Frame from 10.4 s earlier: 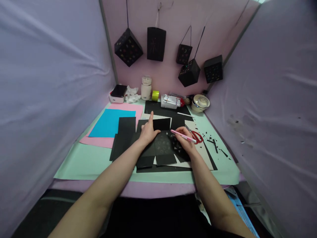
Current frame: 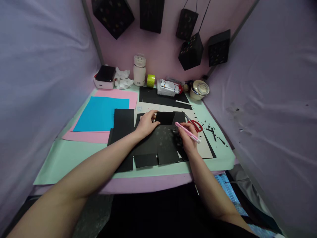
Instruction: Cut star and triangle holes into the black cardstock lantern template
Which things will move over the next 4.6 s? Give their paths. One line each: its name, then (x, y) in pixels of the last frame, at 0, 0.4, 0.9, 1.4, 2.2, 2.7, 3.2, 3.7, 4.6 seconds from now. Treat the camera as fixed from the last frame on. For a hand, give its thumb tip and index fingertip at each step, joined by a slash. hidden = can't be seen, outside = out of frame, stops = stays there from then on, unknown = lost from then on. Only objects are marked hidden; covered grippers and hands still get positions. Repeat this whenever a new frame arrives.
black cardstock lantern template: (150, 140) (150, 140) (150, 139) (150, 137) (150, 130) stops
pink craft knife: (188, 132) (190, 132) (193, 123) (183, 126) (181, 129) (178, 130) (180, 131) (180, 131) (177, 132)
left hand: (159, 123)/(159, 114) (159, 122)/(158, 118) (157, 116)/(155, 104) (166, 135)/(166, 126) (167, 131)/(167, 125) stops
right hand: (179, 127)/(180, 125) (181, 128)/(181, 126) (183, 120)/(182, 120) (173, 123)/(174, 124) (172, 125)/(173, 125) (170, 125)/(172, 126) stops

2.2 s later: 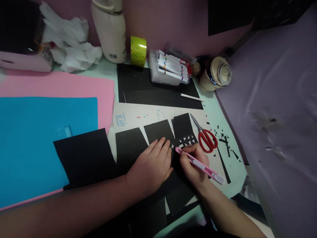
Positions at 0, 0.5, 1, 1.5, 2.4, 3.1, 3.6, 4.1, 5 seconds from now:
pink craft knife: (199, 165) (195, 170) (197, 170) (197, 170) (193, 174) (187, 179) (195, 179) (194, 174) (202, 167)
right hand: (182, 152)/(184, 154) (179, 152)/(182, 156) (179, 152)/(183, 157) (179, 151)/(183, 156) (177, 153)/(180, 157) (176, 156)/(175, 161) (179, 156)/(180, 159) (178, 154)/(180, 157) (182, 151)/(186, 156)

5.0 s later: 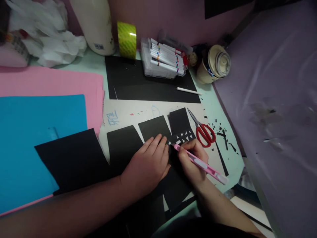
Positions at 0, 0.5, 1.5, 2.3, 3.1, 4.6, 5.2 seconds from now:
pink craft knife: (200, 163) (204, 159) (204, 159) (184, 161) (189, 157) (207, 161) (217, 166)
left hand: (171, 162)/(168, 145) (170, 162)/(171, 147) (175, 172)/(174, 144) (173, 177)/(174, 153) (172, 178)/(171, 154) (170, 164)/(165, 152) (170, 198)/(168, 170)
right hand: (179, 147)/(183, 153) (184, 144)/(188, 148) (185, 142)/(188, 147) (177, 146)/(174, 139) (185, 143)/(185, 137) (198, 151)/(199, 143) (208, 152)/(199, 140)

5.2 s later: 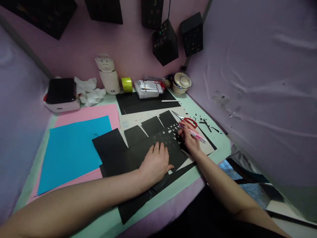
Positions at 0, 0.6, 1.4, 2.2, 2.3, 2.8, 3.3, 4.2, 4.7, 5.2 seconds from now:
pink craft knife: (193, 133) (179, 125) (176, 124) (177, 128) (176, 127) (176, 128) (177, 132) stops
right hand: (183, 125)/(179, 123) (168, 125)/(166, 124) (165, 126)/(166, 128) (167, 128)/(168, 131) (166, 128)/(168, 131) (166, 128)/(168, 131) stops

